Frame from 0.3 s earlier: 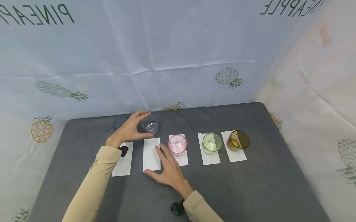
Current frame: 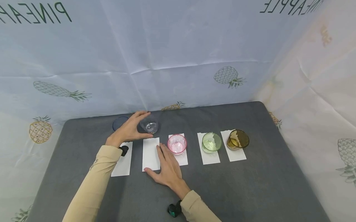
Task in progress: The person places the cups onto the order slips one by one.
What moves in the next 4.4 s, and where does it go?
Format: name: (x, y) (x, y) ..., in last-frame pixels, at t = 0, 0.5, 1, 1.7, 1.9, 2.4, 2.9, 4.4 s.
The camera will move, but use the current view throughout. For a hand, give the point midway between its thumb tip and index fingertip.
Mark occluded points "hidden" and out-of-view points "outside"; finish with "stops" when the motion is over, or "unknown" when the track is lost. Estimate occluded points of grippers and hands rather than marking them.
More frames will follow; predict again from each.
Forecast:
clear glass cup: (149, 124) (149, 124) (149, 123) (150, 124) (149, 125) (147, 129) (144, 137) (146, 147)
left hand: (150, 125) (149, 124) (149, 123) (148, 123) (148, 125) (147, 129) (143, 137) (146, 148)

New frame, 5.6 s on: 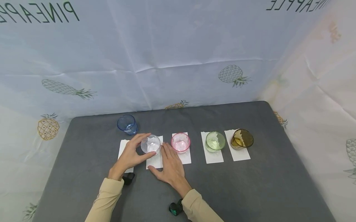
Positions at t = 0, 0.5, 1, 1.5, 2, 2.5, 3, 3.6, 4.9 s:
blue glass cup: (127, 125) (127, 125) (127, 125) (127, 125) (127, 125) (127, 125) (127, 125) (127, 124) (120, 127)
left hand: (151, 144) (152, 145) (152, 145) (149, 144) (131, 136) (124, 128) (124, 126) (125, 123) (116, 128)

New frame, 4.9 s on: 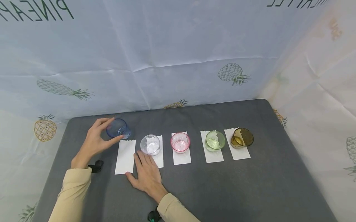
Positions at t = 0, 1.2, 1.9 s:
blue glass cup: (118, 129) (120, 150) (120, 150)
left hand: (115, 129) (117, 151) (119, 150)

